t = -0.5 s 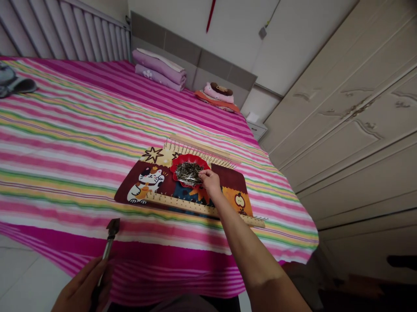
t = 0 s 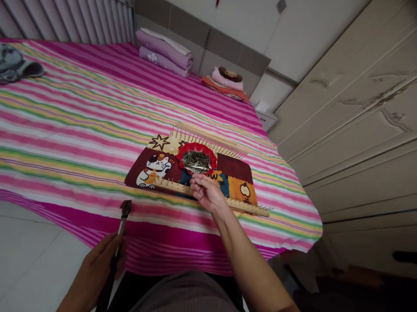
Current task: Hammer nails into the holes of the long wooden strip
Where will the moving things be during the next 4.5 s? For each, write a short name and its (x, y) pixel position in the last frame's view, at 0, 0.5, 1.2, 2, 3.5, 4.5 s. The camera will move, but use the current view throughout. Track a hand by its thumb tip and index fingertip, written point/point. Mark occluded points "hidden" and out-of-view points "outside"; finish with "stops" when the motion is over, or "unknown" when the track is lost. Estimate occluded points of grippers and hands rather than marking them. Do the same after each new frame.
claw hammer with black grip: (117, 246) (115, 251) (114, 251) (117, 254) (148, 217) (149, 220)
small metal nail: (192, 176) (182, 192) (177, 186) (174, 186) stops
left hand: (127, 233)/(125, 244) (126, 233)/(123, 246) (124, 234)/(122, 247) (136, 241)/(130, 243) (166, 202)/(163, 207) (164, 205)/(160, 217)
right hand: (195, 180)/(196, 176) (186, 196)/(186, 190) (179, 187)/(178, 190) (176, 187)/(173, 188) stops

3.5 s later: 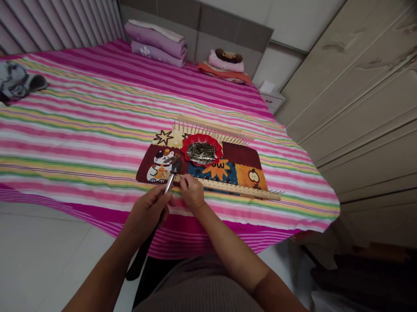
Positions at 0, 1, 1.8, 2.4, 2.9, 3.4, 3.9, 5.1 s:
claw hammer with black grip: (160, 208) (161, 211) (151, 220) (149, 222) (149, 224) (153, 229) (151, 229) (169, 211)
small metal nail: hidden hidden hidden hidden (206, 153) (198, 182) (187, 178) (187, 180)
left hand: (174, 193)/(173, 199) (173, 196)/(170, 208) (160, 215)/(156, 228) (157, 221)/(155, 233) (160, 225)/(156, 234) (163, 224)/(158, 240) (162, 223)/(158, 237) (182, 194)/(179, 198)
right hand: (182, 179)/(179, 182) (182, 179)/(180, 181) (207, 160)/(202, 161) (200, 161)/(198, 163) (206, 154)/(203, 156) (201, 181)/(202, 184) (189, 179)/(186, 181) (188, 180)/(186, 183)

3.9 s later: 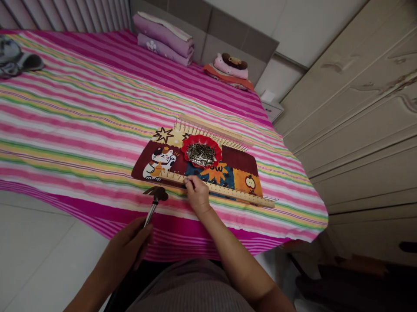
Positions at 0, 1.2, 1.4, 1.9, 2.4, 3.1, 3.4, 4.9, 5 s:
claw hammer with black grip: (144, 229) (165, 212) (163, 206) (165, 204) (165, 206) (155, 215) (164, 209) (144, 212) (143, 212)
left hand: (156, 223)/(151, 237) (180, 195)/(176, 199) (178, 194)/(174, 198) (178, 195)/(175, 203) (178, 196)/(174, 207) (166, 210)/(159, 221) (177, 200)/(172, 211) (154, 214)/(146, 222) (153, 215)/(146, 222)
right hand: (187, 180)/(184, 181) (185, 180)/(183, 184) (185, 180)/(183, 184) (185, 180)/(184, 183) (185, 180)/(183, 183) (185, 180)/(183, 183) (185, 181)/(183, 183) (204, 157)/(200, 157) (203, 158)/(200, 158)

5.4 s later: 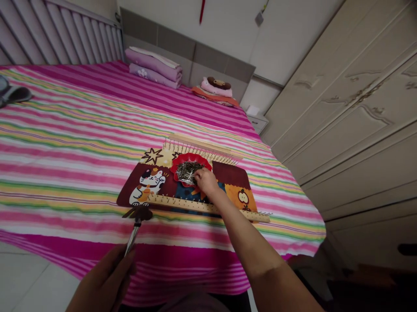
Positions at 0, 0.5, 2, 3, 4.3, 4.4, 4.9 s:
claw hammer with black grip: (128, 251) (129, 254) (135, 260) (133, 262) (159, 239) (159, 241) (163, 240)
small metal nail: hidden (201, 171) (195, 211) (183, 202) stops
right hand: (196, 175)/(193, 176) (202, 172)/(198, 173) (197, 213)/(195, 216) (183, 203)/(180, 204) stops

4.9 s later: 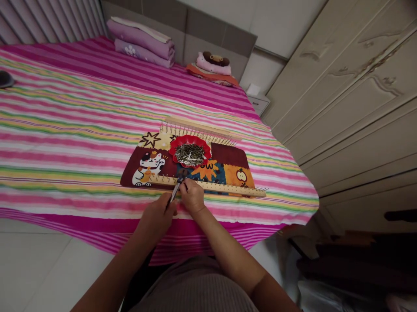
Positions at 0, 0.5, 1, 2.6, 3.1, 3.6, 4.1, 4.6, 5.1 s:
claw hammer with black grip: (166, 212) (162, 213) (157, 211) (261, 214) (277, 202) (268, 200) (264, 202) (272, 217) (275, 217)
left hand: (175, 202)/(173, 209) (175, 198)/(172, 209) (164, 202)/(164, 198) unknown
right hand: (183, 183)/(180, 187) (182, 182)/(179, 185) (174, 217)/(168, 209) (256, 210)/(260, 211) (271, 198)/(275, 201) (261, 197)/(266, 199) (257, 197)/(261, 198) (265, 211)/(268, 214) (269, 210)/(271, 214)

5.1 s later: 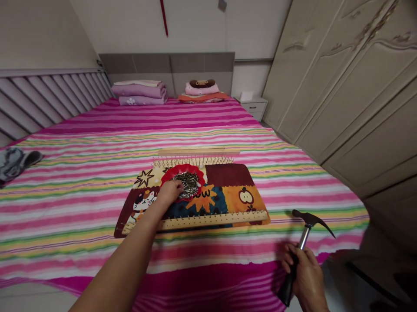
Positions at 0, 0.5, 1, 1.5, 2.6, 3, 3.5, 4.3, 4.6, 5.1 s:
claw hammer with black grip: (299, 251) (295, 251) (265, 250) (264, 254) (178, 247) (185, 247) (242, 256) (250, 260) (246, 266) (242, 270)
small metal nail: (182, 185) (152, 195) (151, 231) (161, 223) (161, 223) (162, 225) hidden hidden hidden hidden
small metal nail: hidden hidden hidden hidden hidden hidden hidden hidden (177, 184) (159, 225)
left hand: (181, 189)/(183, 190) (152, 200)/(150, 196) (149, 232)/(148, 230) (158, 226)/(159, 226) (162, 227)/(163, 227) (161, 227)/(164, 227) (164, 213)/(166, 210) (181, 188)/(183, 190) (174, 187)/(177, 187) (158, 228)/(157, 228)
right hand: (287, 242)/(294, 245) (281, 248)/(288, 248) (255, 247)/(260, 245) (253, 253)/(258, 250) (178, 254)/(165, 231) (185, 252)/(176, 229) (237, 256)/(240, 237) (247, 259)/(247, 240) (242, 264)/(243, 243) (237, 268)/(238, 244)

